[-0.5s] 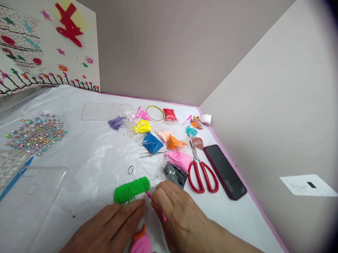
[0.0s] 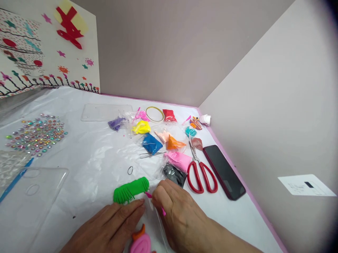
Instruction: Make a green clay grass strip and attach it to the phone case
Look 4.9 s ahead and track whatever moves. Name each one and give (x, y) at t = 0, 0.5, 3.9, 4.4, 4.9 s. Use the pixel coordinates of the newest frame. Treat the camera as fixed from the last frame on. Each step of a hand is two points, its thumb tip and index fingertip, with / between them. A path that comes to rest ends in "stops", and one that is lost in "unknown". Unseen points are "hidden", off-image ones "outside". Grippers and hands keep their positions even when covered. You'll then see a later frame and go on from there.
pink clay sculpting tool: (155, 203) (161, 205) (154, 201) (151, 197) (151, 201)
right hand: (168, 209)/(154, 214) (162, 201)/(153, 212) (156, 199)/(148, 210) (155, 195)/(148, 210) (157, 196)/(149, 213)

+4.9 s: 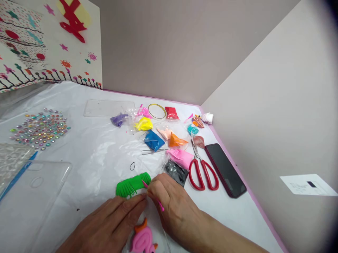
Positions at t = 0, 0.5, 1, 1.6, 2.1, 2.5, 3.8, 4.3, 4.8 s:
pink clay sculpting tool: (153, 196) (154, 198) (154, 200) (169, 198) (178, 185) (208, 219) hidden hidden hidden
left hand: (121, 225)/(144, 207) (120, 224)/(144, 207) (118, 222)/(145, 207) (133, 232)/(153, 223) unknown
right hand: (159, 191)/(152, 208) (163, 194)/(152, 210) (164, 200)/(151, 212) (164, 198)/(163, 208) (168, 189)/(170, 191) (186, 211)/(171, 195) unknown

